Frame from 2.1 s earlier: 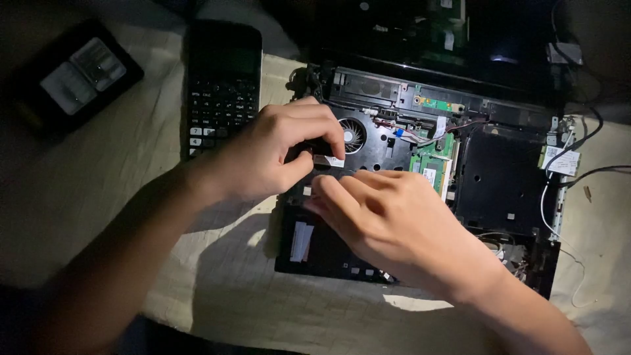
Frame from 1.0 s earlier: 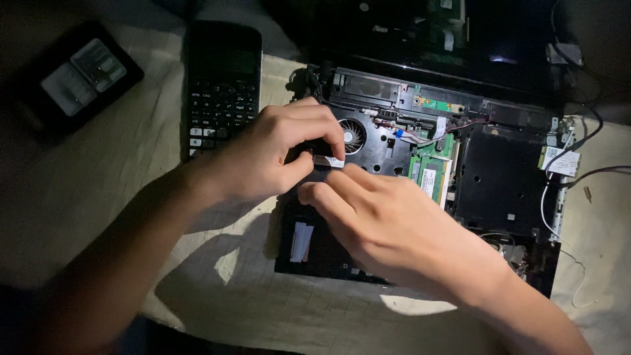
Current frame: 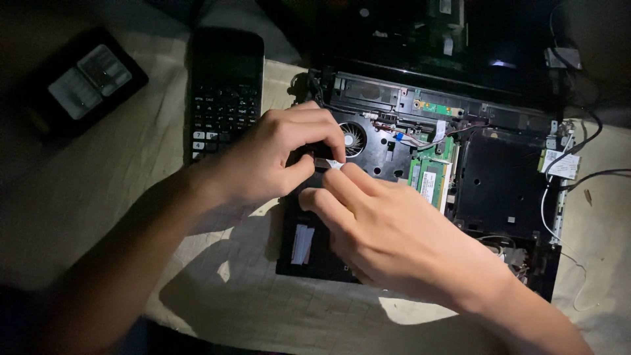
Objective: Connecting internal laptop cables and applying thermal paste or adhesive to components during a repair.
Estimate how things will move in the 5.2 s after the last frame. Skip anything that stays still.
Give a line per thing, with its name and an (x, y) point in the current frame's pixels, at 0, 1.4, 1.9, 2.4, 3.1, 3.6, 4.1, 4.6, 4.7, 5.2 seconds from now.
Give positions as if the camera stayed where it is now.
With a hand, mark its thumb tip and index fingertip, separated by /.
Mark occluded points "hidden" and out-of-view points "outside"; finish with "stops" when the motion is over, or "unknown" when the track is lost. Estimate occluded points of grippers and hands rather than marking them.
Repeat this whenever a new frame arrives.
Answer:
right hand: (336, 226)/(322, 200) (335, 211)/(326, 196) (330, 205)/(334, 193) (335, 205)/(329, 193) (331, 206)/(330, 200) (321, 220)/(310, 202) (308, 211)/(318, 193) (308, 212)/(319, 196) (315, 209)/(331, 201) (311, 211)/(323, 195)

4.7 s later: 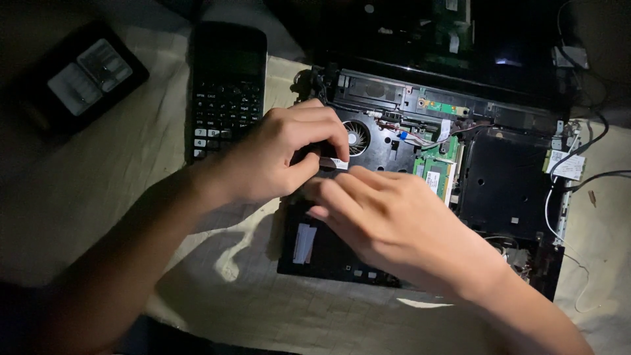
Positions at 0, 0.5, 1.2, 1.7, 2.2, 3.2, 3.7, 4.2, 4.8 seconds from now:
small clear plastic packet: hidden hidden hidden hidden hidden hidden (315, 195) (326, 205) (329, 210)
left hand: (305, 158)/(339, 158) (307, 156)/(339, 158) (307, 157)/(339, 157) (307, 157)/(340, 158) (304, 157)/(338, 157) (295, 164)/(332, 166) (332, 219)/(328, 188) (320, 228)/(341, 200) (313, 225)/(361, 194)
right hand: (318, 208)/(334, 200) (314, 210)/(326, 194) (330, 211)/(328, 198) (324, 206)/(332, 193) (323, 217)/(320, 202) (314, 205)/(326, 192) (310, 209)/(329, 168) (348, 209)/(346, 191) (343, 221)/(355, 218)

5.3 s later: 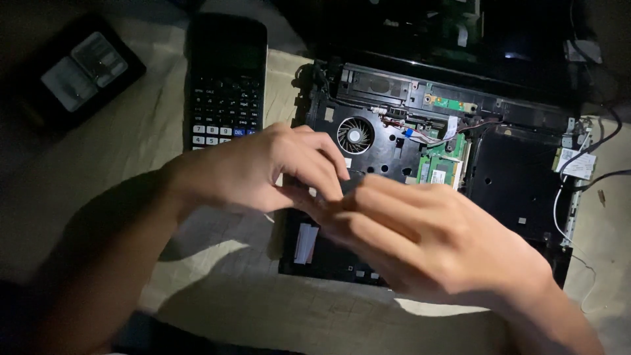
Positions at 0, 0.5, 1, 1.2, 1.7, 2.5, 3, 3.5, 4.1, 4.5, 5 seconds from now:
small clear plastic packet: (326, 207) (322, 204) (327, 216) (329, 214) (334, 207) (337, 201) (335, 210) (332, 207) (336, 216) (339, 211) (341, 217)
left hand: (305, 216)/(330, 211) (320, 223)/(326, 207) (318, 234)/(338, 208) (308, 216)/(328, 206) (335, 231)/(348, 192) (328, 212)/(347, 204) (328, 212)/(334, 205) (309, 217)/(354, 203) (323, 217)/(339, 211) (331, 227)/(339, 210) (324, 226)/(344, 222)
right hand: (342, 231)/(348, 227) (303, 219)/(338, 202) (323, 230)/(340, 217) (306, 224)/(341, 216) (350, 220)/(340, 188) (349, 212)/(359, 199) (329, 223)/(342, 202) (339, 224)/(335, 192) (364, 246)/(349, 225) (335, 207)/(357, 199) (371, 240)/(336, 211)

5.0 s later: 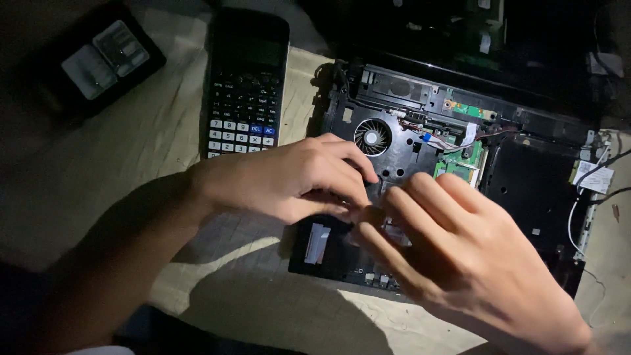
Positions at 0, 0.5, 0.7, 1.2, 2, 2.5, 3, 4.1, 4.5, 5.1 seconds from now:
left hand: (338, 225)/(359, 223) (341, 220)/(357, 212) (341, 226)/(357, 219) (346, 229)/(349, 211) (330, 227)/(355, 210) (343, 235)/(354, 219) (343, 233)/(363, 216) (325, 220)/(361, 209) (324, 219)/(358, 207) (327, 217)/(358, 203)
right hand: (386, 242)/(353, 212) (389, 241)/(372, 215) (394, 243)/(353, 212) (343, 203)/(380, 220) (350, 234)/(355, 205) (382, 249)/(359, 218) (358, 220)/(368, 216) (355, 238)/(350, 218) (364, 228)/(354, 200) (363, 227)/(363, 205)

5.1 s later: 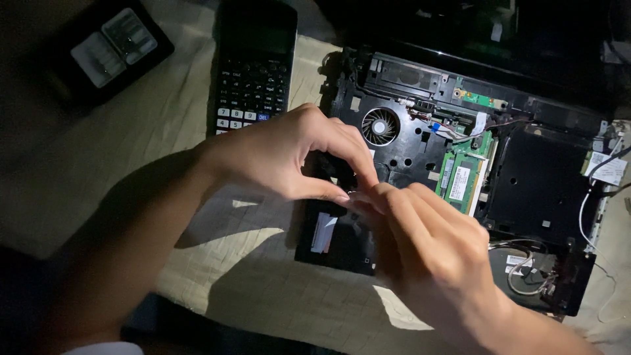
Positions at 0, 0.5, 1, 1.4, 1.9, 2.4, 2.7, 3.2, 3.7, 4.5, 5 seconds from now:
small clear plastic packet: (357, 200) (367, 181) (370, 181) (361, 184) hidden hidden hidden hidden (366, 175) (364, 174) (359, 175)
left hand: (335, 204)/(366, 191) (345, 174)/(376, 165) (340, 174)/(375, 164) (367, 189)/(376, 172) (350, 182)/(381, 186) (359, 201)/(362, 194) (341, 186)/(359, 195) (366, 199)/(373, 189) (378, 207)/(388, 164) (366, 201)/(386, 166) (358, 193)/(372, 173)
right hand: (371, 214)/(372, 191) (387, 186)/(386, 172) (385, 184)/(384, 174) (368, 165)/(406, 197) (406, 192)/(385, 151) (360, 194)/(357, 159) (396, 209)/(370, 163) (362, 184)/(360, 151) (388, 178)/(384, 151) (393, 200)/(372, 159) (379, 181)/(380, 176)

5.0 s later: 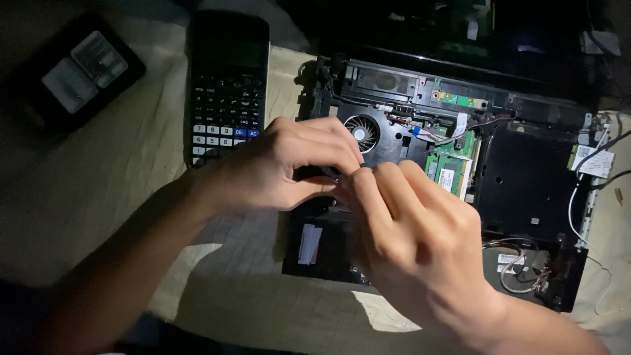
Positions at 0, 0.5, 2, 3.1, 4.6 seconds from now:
small clear plastic packet: (338, 183) (339, 185) (334, 191) (388, 224) hidden
left hand: (340, 200)/(351, 180) (335, 199)/(346, 183) (336, 199)/(349, 184) (378, 226)/(394, 212) (376, 228)/(387, 225)
right hand: (357, 189)/(357, 184) (357, 184)/(362, 193) (368, 210)/(347, 175) (433, 243)/(412, 218) (401, 235)/(403, 212)

